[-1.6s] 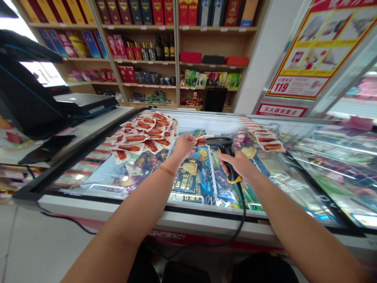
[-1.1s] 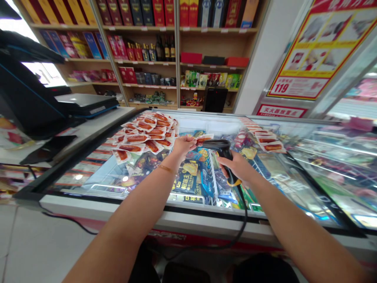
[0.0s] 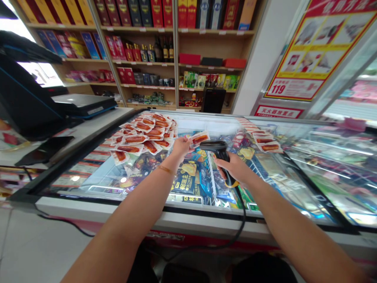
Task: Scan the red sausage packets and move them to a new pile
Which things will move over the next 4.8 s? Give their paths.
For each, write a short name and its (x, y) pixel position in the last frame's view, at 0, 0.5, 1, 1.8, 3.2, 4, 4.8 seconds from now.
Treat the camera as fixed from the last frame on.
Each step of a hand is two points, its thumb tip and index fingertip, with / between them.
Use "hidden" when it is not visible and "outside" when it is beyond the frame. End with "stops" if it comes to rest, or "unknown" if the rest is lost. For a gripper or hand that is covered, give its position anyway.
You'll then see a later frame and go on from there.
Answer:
black and yellow barcode scanner: (221, 156) (280, 151) (301, 154) (224, 150) (226, 151) (218, 155) (224, 152)
red sausage packet: (199, 139) (237, 138) (272, 148) stops
red sausage packet: hidden hidden hidden hidden (192, 152) (190, 136) (195, 139)
left hand: (193, 139)/(190, 143) (230, 138)/(227, 141) (257, 136)/(258, 134) (179, 149)/(177, 149) (185, 150)/(182, 140) (182, 136)/(183, 137) (187, 139)/(190, 141)
right hand: (213, 160)/(217, 162) (267, 150)/(274, 154) (286, 152)/(294, 154) (215, 151)/(221, 152) (219, 154)/(223, 154) (211, 160)/(217, 163) (218, 155)/(223, 157)

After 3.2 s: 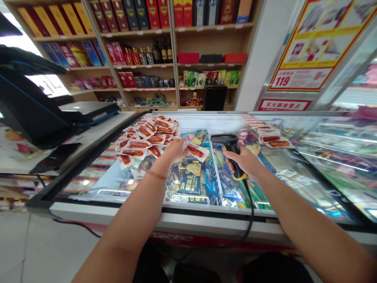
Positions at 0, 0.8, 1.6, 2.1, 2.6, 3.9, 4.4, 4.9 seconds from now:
black and yellow barcode scanner: (231, 150) (223, 154) (229, 151) (323, 145) (304, 144) (235, 149) (233, 151) (230, 153)
red sausage packet: (196, 152) (193, 136) (198, 139) (255, 130) (254, 133) hidden hidden hidden
left hand: (188, 151)/(185, 140) (185, 137)/(186, 138) (190, 140)/(193, 141) (247, 130)/(249, 131) (251, 131)/(250, 127) (204, 144)/(201, 140) (192, 152)/(190, 145) (196, 149)/(194, 148)
right hand: (223, 153)/(227, 153) (216, 160)/(222, 162) (222, 155)/(227, 157) (307, 144)/(316, 148) (290, 143)/(296, 147) (227, 150)/(231, 151) (224, 153)/(229, 153) (221, 155)/(226, 156)

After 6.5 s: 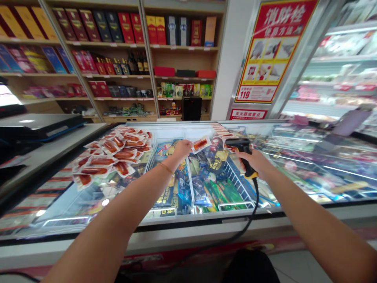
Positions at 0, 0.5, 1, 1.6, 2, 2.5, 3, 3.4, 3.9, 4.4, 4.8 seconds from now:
black and yellow barcode scanner: (243, 153) (266, 152) (229, 149) (202, 160) (200, 160) (200, 160) (198, 163) (196, 163) (186, 167) (185, 170) (215, 158)
red sausage packet: (201, 145) (230, 138) hidden hidden hidden hidden hidden hidden hidden hidden hidden
red sausage packet: hidden hidden hidden hidden hidden (172, 164) (172, 167) (171, 158) (169, 150) (168, 149) (177, 150)
left hand: (192, 145)/(193, 148) (225, 136)/(223, 132) (186, 143)/(184, 138) (136, 159)/(135, 153) (140, 148)/(144, 145) (165, 154)/(166, 151) (161, 165)/(169, 158) (165, 162)/(167, 160) (161, 153)/(164, 151) (160, 153)/(163, 151) (170, 152)/(172, 150)
right hand: (233, 153)/(239, 156) (256, 150)/(262, 153) (221, 149)/(225, 151) (195, 158)/(200, 161) (193, 160)/(196, 161) (193, 160)/(197, 161) (190, 164)/(195, 164) (188, 165)/(193, 165) (181, 177)/(186, 175) (181, 179)/(185, 177) (207, 160)/(212, 160)

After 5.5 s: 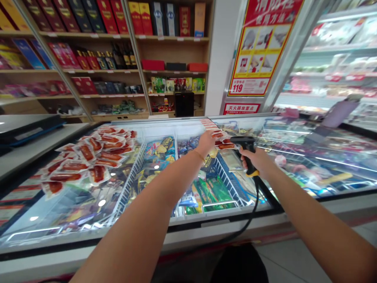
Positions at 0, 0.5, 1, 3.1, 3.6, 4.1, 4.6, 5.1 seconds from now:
black and yellow barcode scanner: (247, 152) (195, 151) (181, 159) (168, 167) (169, 167) (224, 149) (244, 150) (192, 150)
red sausage packet: (99, 174) (99, 174) hidden (155, 143) (154, 143) (193, 135) (214, 136) hidden
left hand: (216, 138)/(214, 133) (155, 159)/(157, 154) (96, 185)/(108, 182) (142, 147)/(147, 149) (142, 149)/(147, 150) (184, 137)/(187, 139) (213, 137)/(213, 133) (140, 161)/(141, 151)
right hand: (238, 151)/(243, 152) (187, 151)/(192, 151) (173, 159)/(179, 161) (161, 174)/(169, 173) (162, 173)/(169, 171) (215, 150)/(220, 153) (235, 148)/(240, 151) (184, 151)/(188, 152)

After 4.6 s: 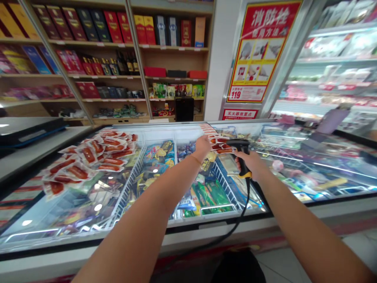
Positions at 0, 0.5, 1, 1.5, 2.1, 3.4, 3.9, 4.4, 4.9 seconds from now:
black and yellow barcode scanner: (242, 154) (191, 154) (181, 162) (179, 164) (175, 166) (164, 172) (240, 150) (233, 149) (178, 155)
red sausage packet: (110, 167) (110, 167) (129, 172) (148, 177) (148, 159) (147, 155) (206, 135) (212, 138) hidden
left hand: (212, 141)/(212, 137) (141, 163)/(142, 154) (121, 172)/(127, 170) (145, 165)/(142, 166) (145, 163)/(145, 162) (140, 158)/(141, 159) (199, 136)/(200, 137) (204, 138)/(203, 134) (136, 163)/(133, 157)
right hand: (232, 153)/(238, 155) (183, 154)/(188, 155) (172, 162)/(178, 163) (171, 165)/(176, 165) (166, 168)/(172, 167) (157, 176)/(165, 176) (231, 149)/(237, 151) (224, 148)/(228, 149) (170, 156)/(175, 156)

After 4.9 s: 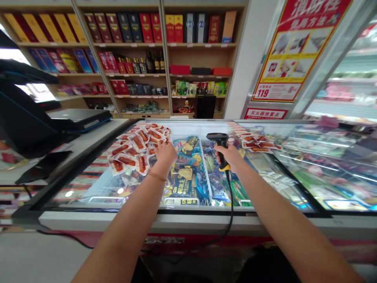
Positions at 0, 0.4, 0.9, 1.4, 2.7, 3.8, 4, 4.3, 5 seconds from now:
black and yellow barcode scanner: (221, 147) (222, 153) (221, 154) (220, 154) (207, 161) (288, 146) (276, 148) (238, 144) (224, 153)
red sausage packet: hidden hidden hidden (187, 153) (188, 143) hidden hidden hidden hidden
red sausage packet: hidden hidden hidden hidden (161, 155) (161, 155) (161, 155) (161, 155) (188, 156)
left hand: (175, 152)/(172, 146) (165, 151)/(167, 148) (168, 152)/(170, 147) (179, 150)/(176, 147) (179, 145)/(180, 146) unknown
right hand: (213, 147)/(217, 148) (215, 152)/(220, 155) (214, 153)/(217, 155) (214, 153)/(216, 154) (202, 167)/(206, 167) (276, 146)/(282, 148) (265, 147)/(270, 149) (230, 144)/(234, 144) (217, 153)/(220, 153)

